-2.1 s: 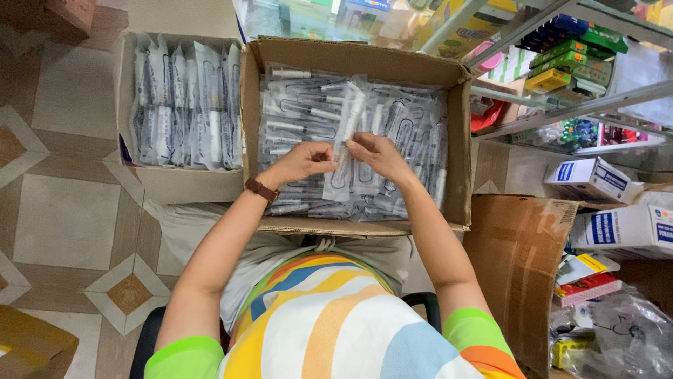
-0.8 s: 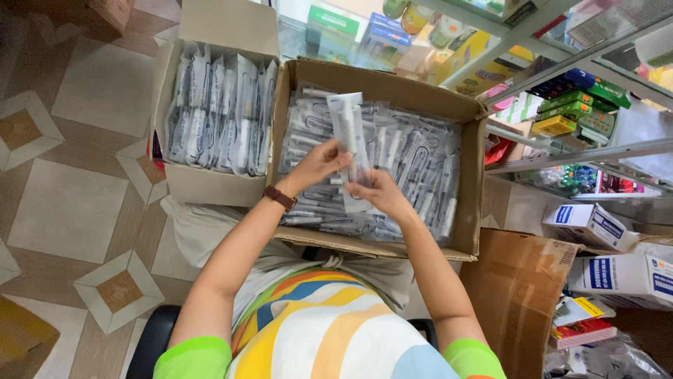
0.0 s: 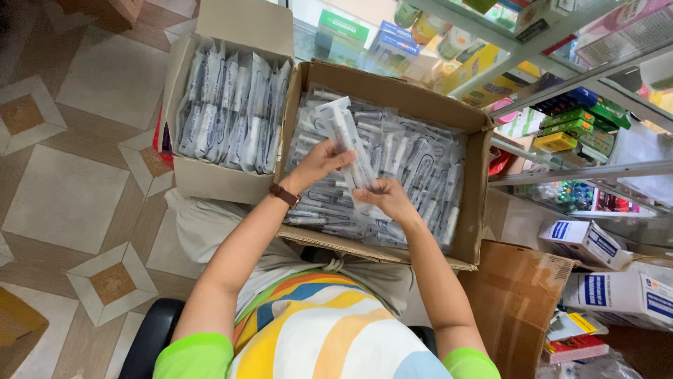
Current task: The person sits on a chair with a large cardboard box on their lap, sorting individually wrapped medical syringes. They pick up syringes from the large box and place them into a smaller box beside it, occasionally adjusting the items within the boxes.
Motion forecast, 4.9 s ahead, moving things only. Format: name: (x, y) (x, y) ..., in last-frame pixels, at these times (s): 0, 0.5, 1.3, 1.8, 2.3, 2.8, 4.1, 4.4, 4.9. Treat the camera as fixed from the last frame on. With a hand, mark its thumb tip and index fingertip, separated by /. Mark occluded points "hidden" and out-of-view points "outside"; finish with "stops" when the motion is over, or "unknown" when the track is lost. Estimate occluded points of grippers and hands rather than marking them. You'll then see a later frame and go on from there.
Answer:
wrapped syringe in clear packet: (349, 154) (354, 156) (239, 116) (255, 112) (256, 104) stops
left hand: (352, 156)/(356, 154) (355, 158)/(353, 161) (260, 126)/(257, 109) (270, 125)/(258, 99) (281, 128)/(265, 90) (262, 140)/(261, 104) (282, 113)/(263, 86) (285, 113)/(289, 98) (287, 107)/(283, 88)
right hand: (356, 193)/(359, 197) (355, 189)/(359, 196) (351, 203)/(354, 206) (348, 202)/(353, 203) (346, 204)/(349, 200) (345, 204)/(349, 201) (351, 202)/(356, 199) (351, 203)/(356, 201) (350, 213)/(351, 206)

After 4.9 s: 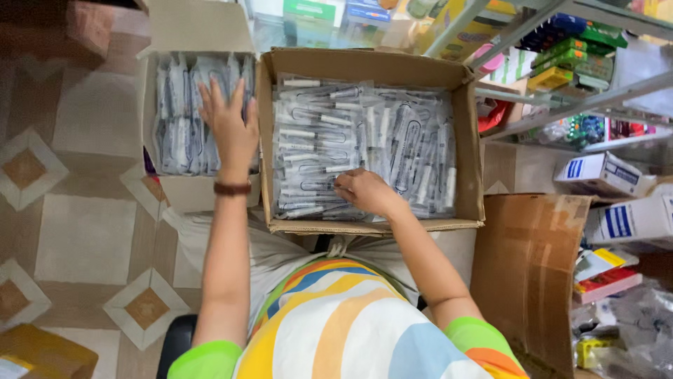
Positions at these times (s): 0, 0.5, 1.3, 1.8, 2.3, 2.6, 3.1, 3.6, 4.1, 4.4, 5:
wrapped syringe in clear packet: (371, 137) (373, 140) (372, 150) (351, 174) (301, 95) (282, 94) (127, 94) (86, 91) (154, 116) (161, 112) (168, 111)
left hand: (254, 99)/(245, 81) (333, 145)/(338, 137) (333, 151)/(337, 127) (332, 153)/(340, 140) (317, 139)/(311, 136) (295, 132)/(300, 128) (147, 119)/(134, 107) (131, 105)/(118, 93) (167, 131)/(150, 116) (168, 134)/(156, 122) (165, 125)/(167, 130)
right hand: (338, 192)/(338, 186) (365, 138)/(386, 107) (367, 144)/(376, 105) (350, 159)/(343, 127) (346, 149)/(341, 138) (341, 157)/(334, 151) (335, 158)/(330, 154) (335, 161)/(329, 154) stops

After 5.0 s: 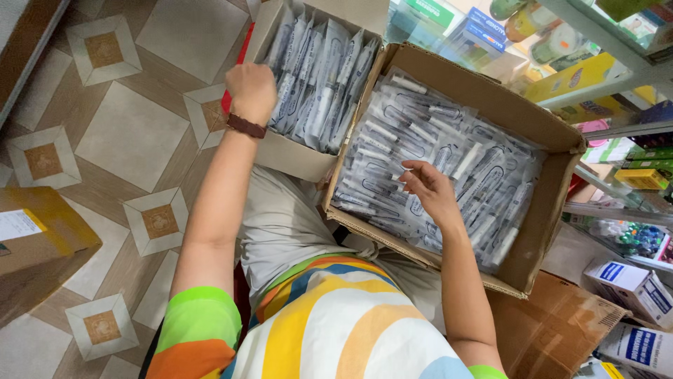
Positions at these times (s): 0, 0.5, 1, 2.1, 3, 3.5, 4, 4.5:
wrapped syringe in clear packet: hidden hidden hidden (446, 173) (445, 166) (462, 143) (454, 137) (460, 131)
left hand: (261, 74)/(260, 79) (267, 46)/(265, 52) (264, 72)/(260, 70) (450, 157)/(453, 151) (432, 166)/(435, 162) (447, 146)/(449, 140) (450, 154)/(454, 144) (454, 153)/(460, 140)
right hand: (406, 174)/(403, 165) (405, 174)/(403, 165) (407, 175)/(404, 164) (468, 168)/(468, 159) (469, 166)/(472, 150) (454, 172)/(446, 181) (439, 183)/(436, 185) (441, 181)/(443, 190)

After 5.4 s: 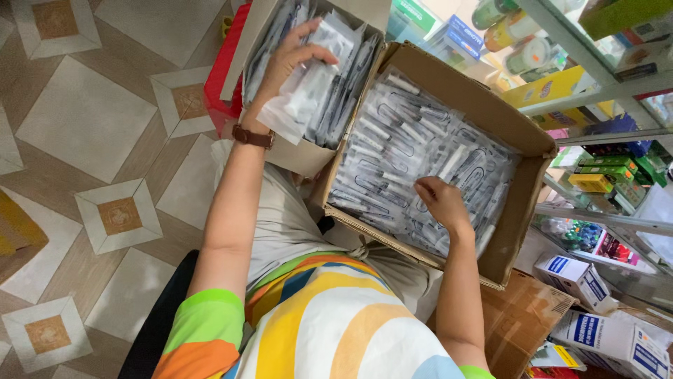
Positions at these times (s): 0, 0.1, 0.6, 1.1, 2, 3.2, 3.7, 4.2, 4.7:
wrapped syringe in clear packet: (310, 79) (318, 80) (339, 80) (327, 38) (317, 51) (342, 55) (344, 50) (354, 63) (354, 64)
left hand: (320, 62)/(330, 61) (327, 59)/(337, 65) (330, 76)/(352, 68) (325, 108)/(329, 83) (325, 114)/(325, 91) (345, 84)/(354, 61) (346, 81)/(355, 57) (338, 107)/(349, 77) (340, 111)/(334, 68)
right hand: (417, 187)/(420, 181) (418, 187)/(419, 182) (418, 187)/(420, 182) (419, 186)/(420, 181) (360, 142)/(341, 122) (356, 150)/(337, 129) stops

